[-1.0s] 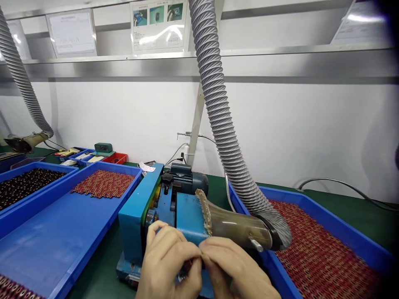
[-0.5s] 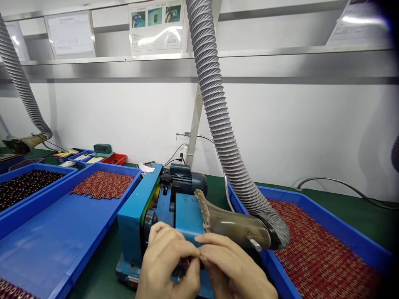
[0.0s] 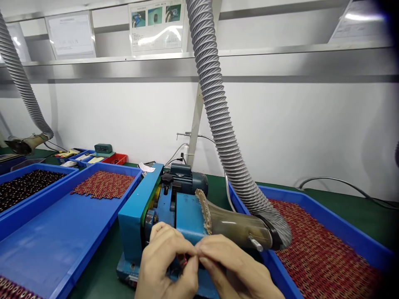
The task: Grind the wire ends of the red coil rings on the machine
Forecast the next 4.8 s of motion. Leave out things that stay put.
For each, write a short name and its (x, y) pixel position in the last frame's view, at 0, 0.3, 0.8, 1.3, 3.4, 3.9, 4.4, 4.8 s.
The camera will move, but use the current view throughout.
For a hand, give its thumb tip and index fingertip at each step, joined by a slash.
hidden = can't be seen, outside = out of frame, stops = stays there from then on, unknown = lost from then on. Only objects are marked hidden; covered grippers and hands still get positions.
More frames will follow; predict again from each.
red coil ring: (185, 262) hidden hidden hidden (177, 255) (184, 248) (192, 240) (191, 244)
left hand: (183, 245)/(193, 264) (184, 245)/(199, 259) (186, 246)/(202, 263) (185, 246)/(200, 262) (188, 249)/(192, 264) unknown

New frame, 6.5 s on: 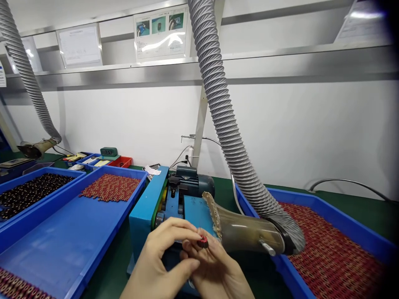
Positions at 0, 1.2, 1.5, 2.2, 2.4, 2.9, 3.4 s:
red coil ring: (203, 242) (188, 251) (192, 247) (186, 250) (187, 249) (190, 252) (190, 250)
left hand: (194, 256)/(201, 241) (179, 233)/(181, 232) (178, 230)/(180, 243) (177, 234)/(184, 243) (160, 226)/(164, 232) (179, 237)/(189, 251) (192, 239)/(194, 238)
right hand: (207, 237)/(200, 231) (193, 247)/(193, 245) (196, 243)/(195, 240) (186, 249)/(190, 250) (187, 247)/(190, 249) (192, 250)/(195, 244) (190, 247)/(194, 245)

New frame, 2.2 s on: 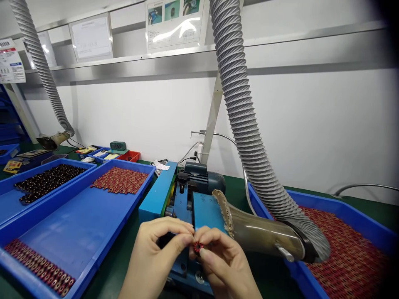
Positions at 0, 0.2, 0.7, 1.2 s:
left hand: (188, 230)/(195, 240) (171, 221)/(175, 227) (190, 234)/(200, 248) (204, 237)/(206, 236)
right hand: (199, 247)/(202, 248) (200, 244)/(202, 247) (206, 249)/(208, 242) (203, 245)/(206, 243)

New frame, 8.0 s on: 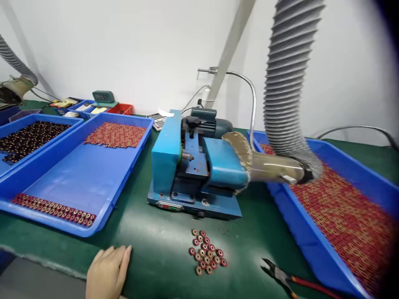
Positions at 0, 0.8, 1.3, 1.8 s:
red coil ring: hidden (262, 201) (330, 198) (321, 199)
left hand: (129, 249)/(129, 258) (283, 211)/(257, 204) (370, 203)/(315, 198) (356, 201)/(305, 200)

